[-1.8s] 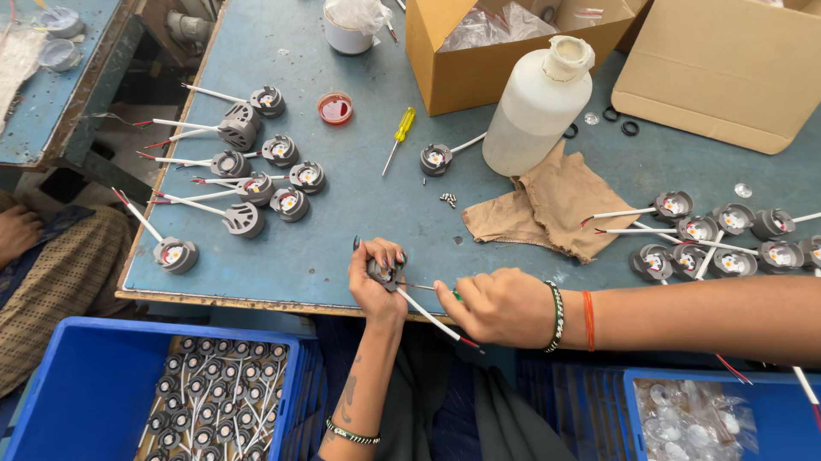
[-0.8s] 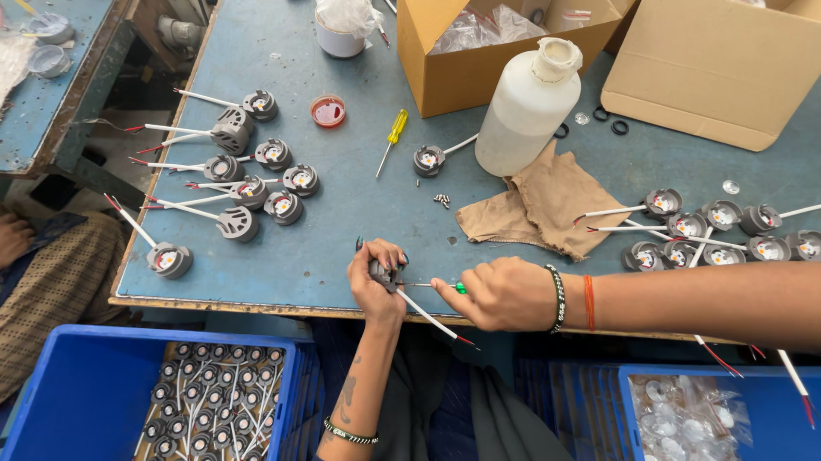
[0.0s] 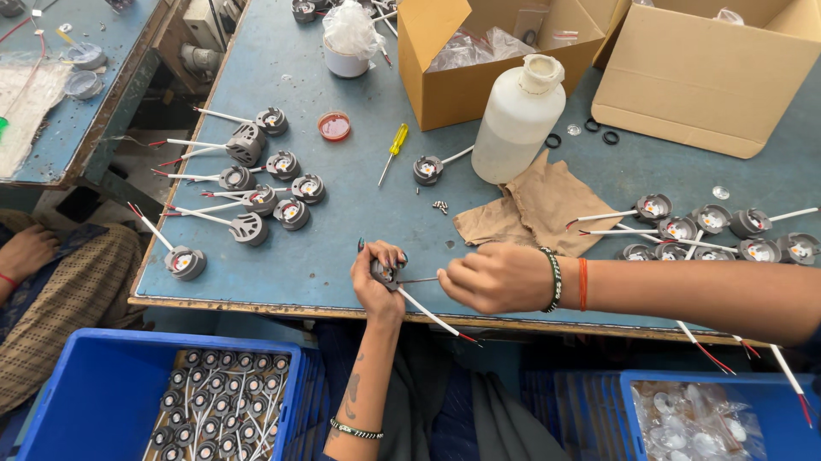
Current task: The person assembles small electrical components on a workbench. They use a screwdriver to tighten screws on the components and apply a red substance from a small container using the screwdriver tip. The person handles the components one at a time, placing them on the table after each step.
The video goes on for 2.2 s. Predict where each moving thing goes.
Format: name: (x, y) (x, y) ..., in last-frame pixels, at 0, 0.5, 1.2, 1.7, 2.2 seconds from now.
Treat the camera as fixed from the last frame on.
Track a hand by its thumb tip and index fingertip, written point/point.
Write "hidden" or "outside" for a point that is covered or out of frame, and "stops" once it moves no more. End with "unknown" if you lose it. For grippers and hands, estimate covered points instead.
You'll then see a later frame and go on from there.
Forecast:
green-handled screwdriver: (436, 278) (443, 280) (418, 299) (416, 313) (427, 285)
round grey light housing with white cable: (385, 273) (381, 274) (366, 285) (367, 282) (408, 255)
left hand: (360, 246)/(381, 266) (355, 249)/(377, 268) (333, 262)/(353, 278) (322, 255)/(354, 277) (414, 264)/(414, 261)
right hand: (469, 283)/(445, 268) (444, 288)/(435, 277) (404, 314)/(399, 312) (402, 326)/(403, 332) (421, 296)/(416, 293)

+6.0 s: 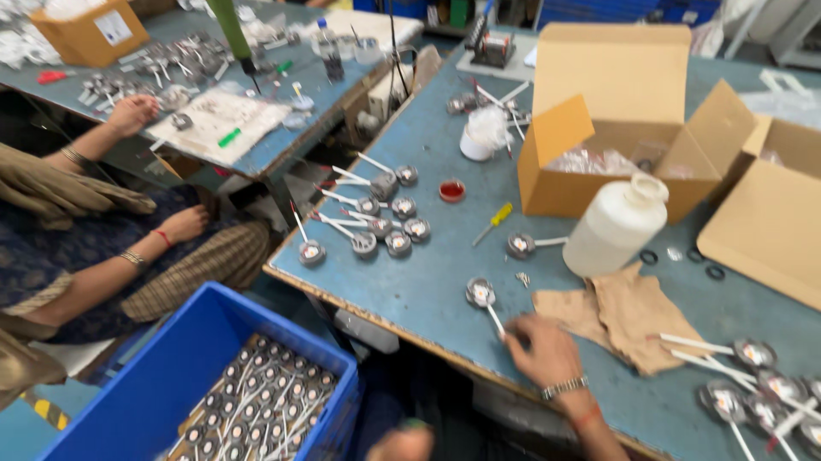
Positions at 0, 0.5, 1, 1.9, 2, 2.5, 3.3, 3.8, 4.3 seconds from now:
round grey light housing with white cable: (480, 293) (502, 306) (512, 312) outside outside outside stops
round grey light housing with white cable: (364, 245) (364, 245) (364, 245) (364, 245) (364, 245) (364, 245) (364, 245) (364, 245) (381, 242)
right hand: (502, 337)/(510, 329) (485, 321)/(509, 281) (499, 320)/(522, 281) outside outside outside (614, 443)/(598, 394) (548, 353)/(551, 349) (551, 348)/(555, 345)

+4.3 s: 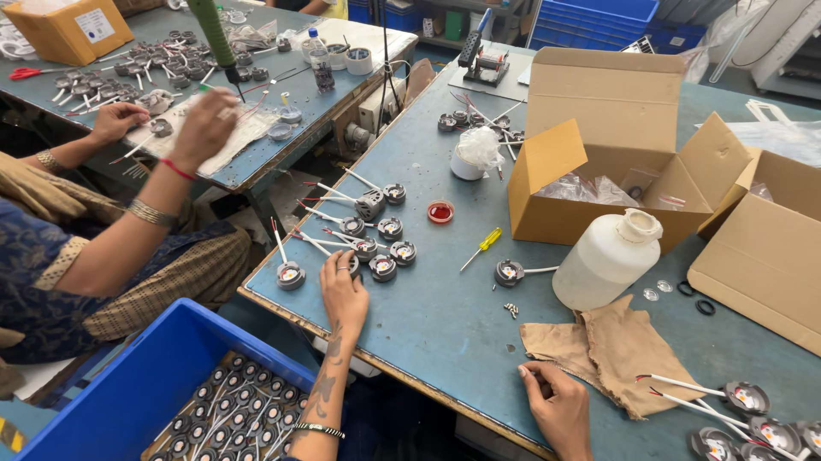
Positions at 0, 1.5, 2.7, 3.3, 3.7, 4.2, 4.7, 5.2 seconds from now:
round grey light housing with white cable: (348, 264) (481, 351) (483, 344) (482, 346) (479, 341) (477, 342) (474, 334) (475, 333)
left hand: (358, 279)/(351, 249) (489, 373)/(483, 330) (479, 362)/(489, 319) (479, 361)/(487, 325) (480, 357)/(479, 319) (477, 356)/(477, 329) (475, 352)/(475, 310) (473, 349)/(475, 312)
right hand: (524, 370)/(527, 367) (521, 376)/(521, 373) (501, 383)/(506, 378) (500, 373)/(503, 373) (502, 366)/(506, 364) (499, 361)/(490, 370) (517, 357)/(518, 354) (533, 272)/(526, 264)

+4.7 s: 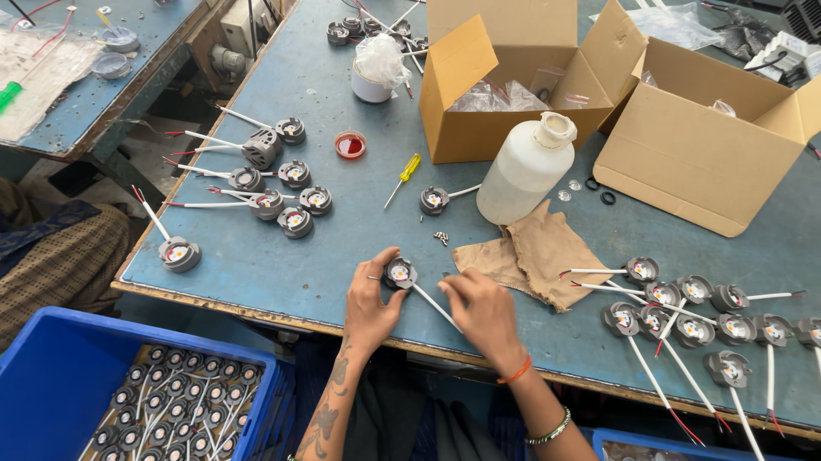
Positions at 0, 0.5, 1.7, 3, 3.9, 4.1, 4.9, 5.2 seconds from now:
yellow-handled screwdriver: (403, 179) (403, 179) (390, 196) (457, 244) (422, 265) (424, 266) (387, 139) (363, 135)
left hand: (403, 291)/(395, 249) (400, 289)/(396, 252) (392, 288)/(394, 265) (402, 295)/(397, 258) (396, 287)/(399, 274) (396, 287)/(398, 276) (381, 276)/(383, 266) (381, 277)/(383, 265)
right hand: (445, 287)/(445, 283) (448, 198)/(440, 190) (405, 188)/(401, 189) (449, 251)/(453, 248) (407, 279)/(408, 279) (407, 277)/(410, 278) (394, 142)/(387, 130) (369, 134)/(364, 129)

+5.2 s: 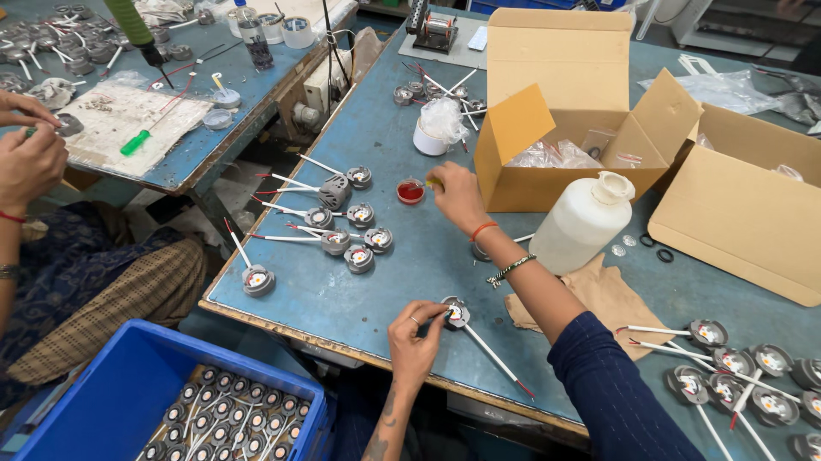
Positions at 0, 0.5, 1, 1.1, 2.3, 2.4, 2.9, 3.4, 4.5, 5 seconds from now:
yellow-handled screwdriver: (431, 183) (446, 187) (520, 279) (534, 314) (511, 328) (509, 326) hidden hidden (537, 295) (561, 337)
left hand: (440, 315)/(443, 304) (438, 312)/(440, 301) (435, 307)/(436, 297) (436, 308)/(439, 297) (444, 313)/(446, 306) (444, 312)/(446, 305) (444, 312)/(445, 303) (445, 313)/(446, 306) (442, 312)/(447, 301) (474, 315)/(478, 307)
right hand: (434, 182)/(430, 178) (451, 187)/(449, 182) (532, 283)/(526, 272) (547, 318)/(539, 304) (523, 334)/(515, 322) (518, 330)/(510, 319) (489, 311)/(471, 313) (500, 310)/(477, 315) (548, 302)/(541, 293) (575, 349)/(570, 336)

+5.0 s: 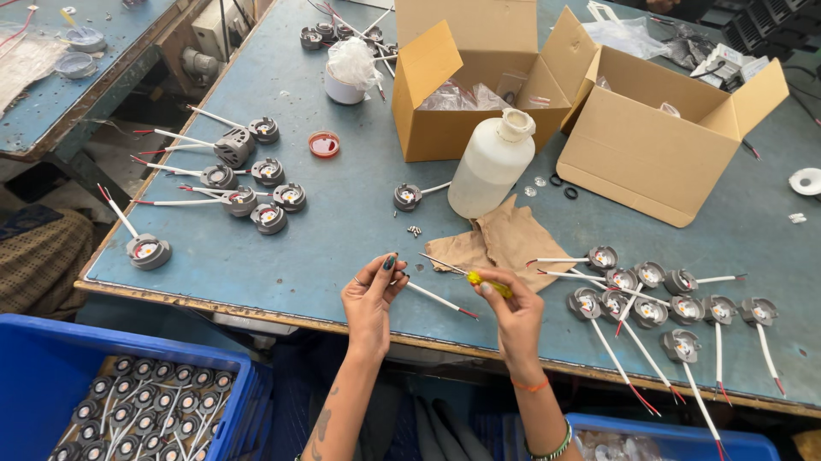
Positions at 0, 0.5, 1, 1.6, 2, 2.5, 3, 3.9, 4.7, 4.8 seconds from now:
yellow-handled screwdriver: (472, 277) (465, 287) (462, 289) (463, 290) (465, 292) (466, 290) (467, 292) (457, 295) (473, 287) (483, 276)
right hand: (485, 286)/(480, 274) (474, 297)/(474, 284) (472, 300)/(471, 287) (472, 300)/(471, 287) (474, 301)/(473, 289) (475, 300)/(473, 287) (475, 301)/(473, 288) (467, 305)/(465, 295) (484, 297)/(484, 286) (493, 288)/(492, 277)

